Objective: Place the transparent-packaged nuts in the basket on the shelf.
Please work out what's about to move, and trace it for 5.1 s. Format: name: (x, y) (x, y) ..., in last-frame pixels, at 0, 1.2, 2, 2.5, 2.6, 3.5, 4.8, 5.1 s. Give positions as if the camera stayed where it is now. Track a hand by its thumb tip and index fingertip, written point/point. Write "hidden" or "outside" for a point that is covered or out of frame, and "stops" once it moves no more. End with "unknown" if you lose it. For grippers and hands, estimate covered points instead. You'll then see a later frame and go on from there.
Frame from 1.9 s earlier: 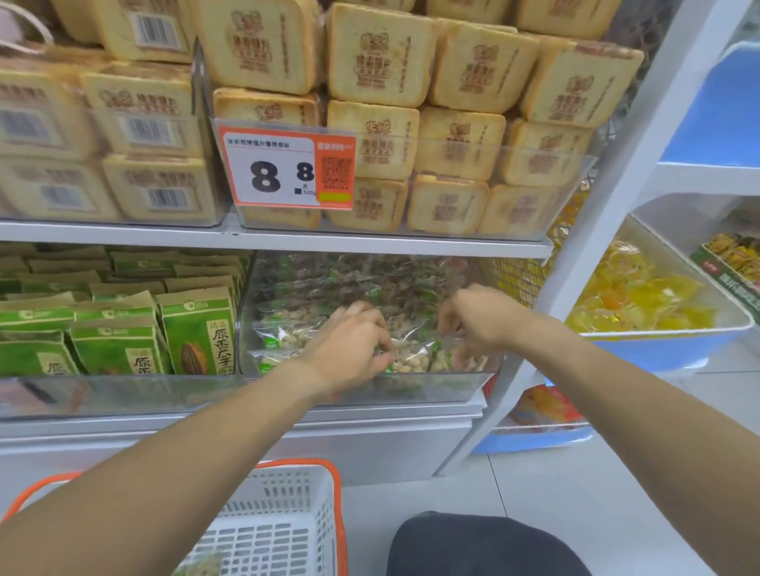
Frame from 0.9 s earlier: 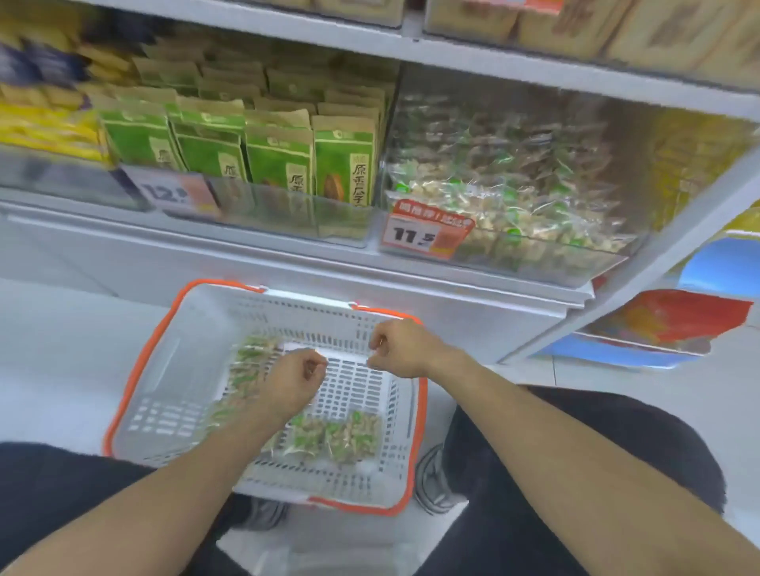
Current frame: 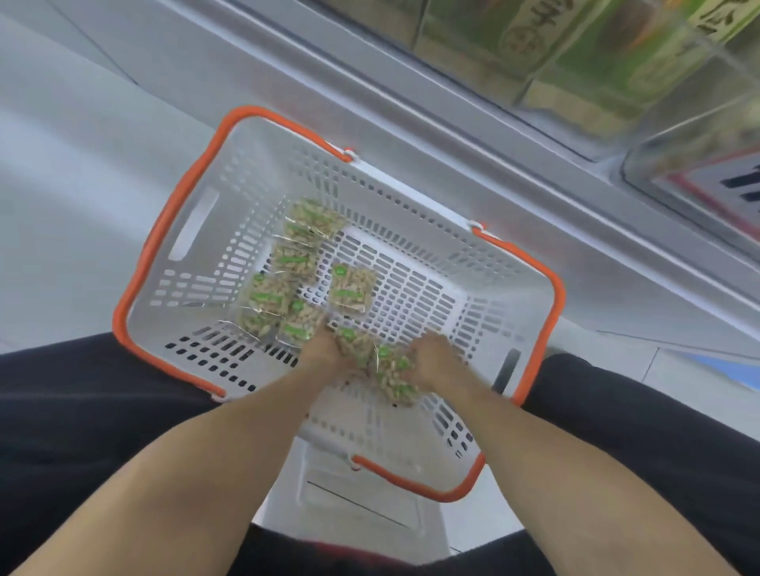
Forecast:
clear nut packets with green labels: (373, 359) (518, 300) hidden outside outside outside hidden hidden
left hand: (345, 352)/(323, 324) (506, 297)/(476, 217) (654, 223)/outside (631, 188)/(691, 32) (633, 185)/(689, 31) (603, 177)/(692, 26) (440, 244)/(429, 216) (302, 315)/(290, 290)
right hand: (401, 375)/(410, 354) (492, 356)/(566, 183) outside outside outside outside (522, 271)/(548, 260) (370, 342)/(383, 328)

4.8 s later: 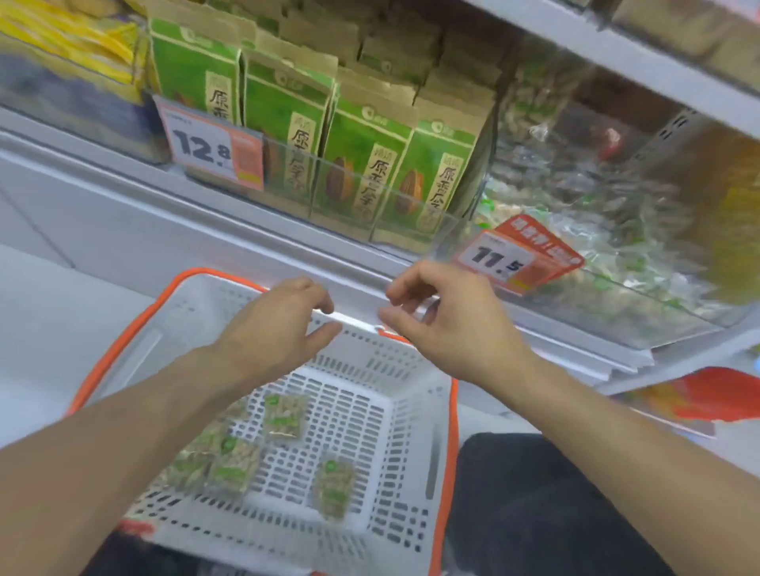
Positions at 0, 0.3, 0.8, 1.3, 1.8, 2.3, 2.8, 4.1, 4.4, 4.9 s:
clear nut packet with green label: (335, 487) (335, 487) (326, 476) (298, 490) (279, 440) (328, 253) (393, 203) (477, 199) (585, 153) (540, 136)
clear nut packet with green label: (204, 439) (202, 434) (200, 427) (213, 450) (214, 399) (258, 210) (341, 151) hidden hidden hidden
left hand: (339, 323)/(330, 309) (229, 432)/(215, 414) (205, 443)/(174, 422) (207, 485)/(184, 469) (179, 436)/(183, 396) (230, 262)/(215, 233) (361, 247)/(319, 227) (458, 235)/(438, 195) (419, 209)/(416, 158) (419, 200)/(411, 194)
right hand: (381, 309)/(391, 299) (298, 446)/(309, 432) (316, 486)/(334, 460) (292, 505)/(338, 476) (258, 456)/(281, 451) (295, 302)/(307, 266) (370, 247)/(380, 217) (480, 230)/(477, 205) (577, 159)/(577, 151) (535, 134)/(561, 123)

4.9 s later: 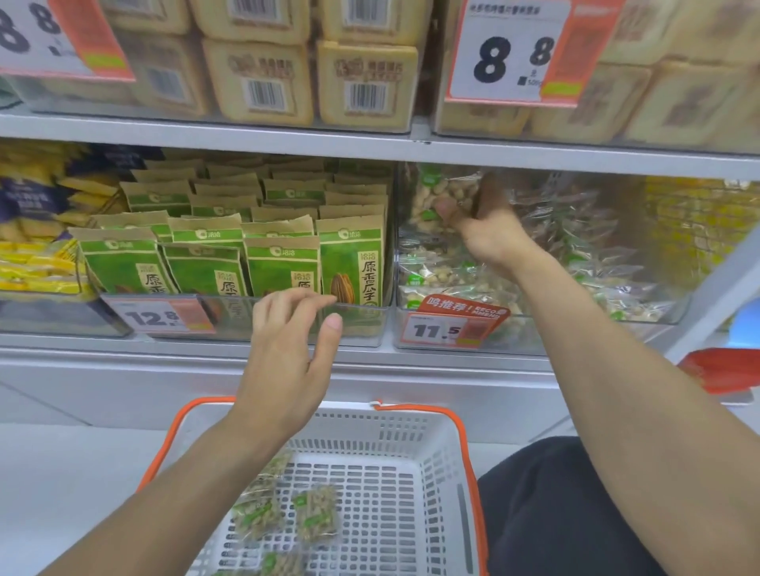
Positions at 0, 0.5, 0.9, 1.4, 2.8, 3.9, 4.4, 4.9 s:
clear nut packet with green label: (316, 514) (316, 514) (316, 514) (316, 514) (298, 509) (275, 361) (385, 323) (573, 233)
clear nut packet with green label: outside outside outside outside (209, 537) hidden hidden hidden
left hand: (335, 314)/(337, 298) (335, 317)/(339, 298) (329, 312)/(341, 301) (321, 329)/(329, 329) (216, 564)/(193, 550) (296, 374)/(268, 342) (350, 306)/(352, 286) (443, 324)/(408, 263)
right hand: (433, 204)/(458, 181) (438, 197)/(462, 193) (447, 205)/(456, 197) (451, 233)/(461, 231) (286, 523)/(313, 510) (296, 396)/(304, 329) (386, 338)/(387, 298) (555, 242)/(558, 232)

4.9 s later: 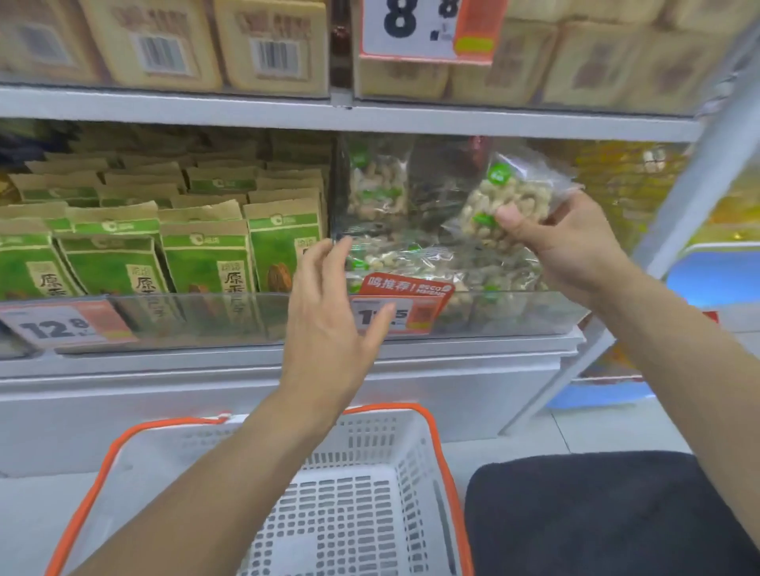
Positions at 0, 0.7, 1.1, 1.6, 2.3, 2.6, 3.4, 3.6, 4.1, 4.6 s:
clear nut packet with green label: (508, 202) (457, 172) (448, 158) (444, 146) (436, 154) (432, 153) (432, 159) stops
clear nut packets with green labels: (224, 497) (224, 497) (224, 497) (224, 497) (224, 497) (224, 497) (224, 497) (224, 497) (221, 499) (216, 518)
left hand: (389, 304)/(346, 243) (386, 313)/(345, 248) (379, 306)/(333, 241) (350, 318)/(386, 253) (363, 314)/(379, 261) (371, 310)/(376, 258) (230, 481)/(219, 476) (186, 568)/(164, 559) (203, 505)/(178, 514) (212, 517)/(193, 546)
right hand: (491, 209)/(498, 206) (434, 172)/(463, 161) (431, 156)/(457, 148) (428, 153)/(444, 136) (428, 151)/(453, 153) (432, 162)/(455, 155) (260, 439)/(275, 428) (269, 524)/(279, 508) (210, 490)/(236, 495) (220, 546)/(227, 515)

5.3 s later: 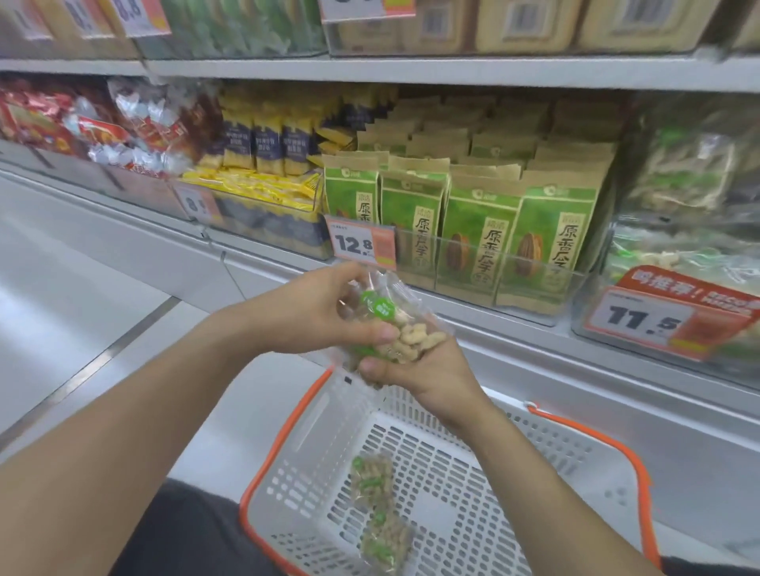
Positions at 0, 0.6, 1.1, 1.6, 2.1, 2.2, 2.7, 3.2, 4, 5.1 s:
clear nut packets with green labels: (392, 323) (537, 295) outside outside outside outside outside outside outside outside
clear nut packet with green label: (372, 479) (372, 479) (372, 479) (372, 479) (372, 479) (372, 479) (372, 479) (372, 479) (372, 479) (388, 466)
clear nut packet with green label: (386, 540) (386, 540) (386, 540) (386, 540) (386, 540) (386, 540) (386, 540) (386, 540) (386, 540) (431, 530)
left hand: (397, 335)/(378, 299) (524, 309)/(514, 266) (609, 276)/(592, 195) (609, 305)/(618, 218) (595, 305)/(617, 221) (593, 306)/(614, 222) (614, 303)/(612, 231) (612, 301)/(609, 234) (523, 349)/(526, 337) (393, 480)/(376, 482)
right hand: (365, 376)/(366, 330) (524, 355)/(523, 285) (754, 261)/outside outside outside outside outside outside (726, 249)/(759, 260) (431, 539)/(447, 525)

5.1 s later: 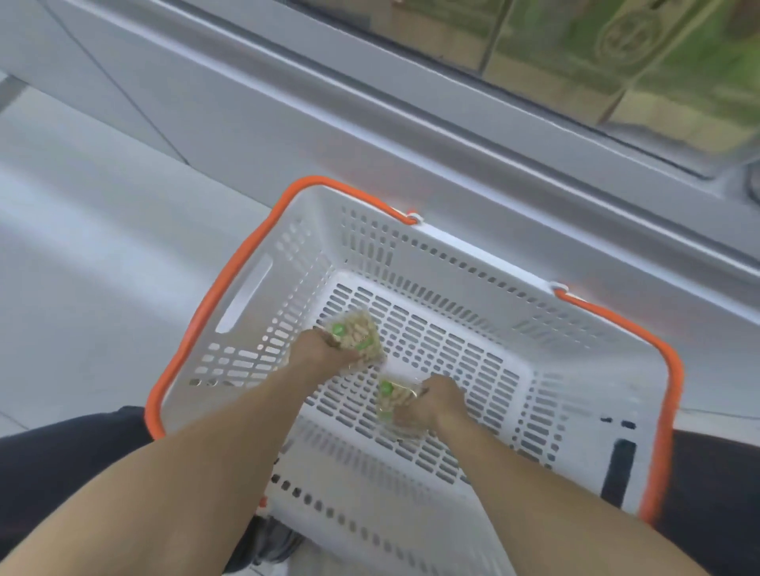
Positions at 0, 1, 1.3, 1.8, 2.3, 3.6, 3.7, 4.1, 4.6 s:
clear nut packet with green label: (355, 337) (424, 327) (432, 344) (593, 424) hidden hidden hidden hidden hidden
clear nut packet with green label: (401, 406) (479, 373) (477, 383) (509, 297) hidden hidden hidden hidden hidden
left hand: (360, 353)/(340, 356) (437, 332)/(381, 310) (426, 366)/(411, 335) (488, 353)/(474, 287) unknown
right hand: (399, 409)/(419, 400) (483, 377)/(501, 372) (477, 388)/(495, 381) (515, 329)/(522, 263) unknown

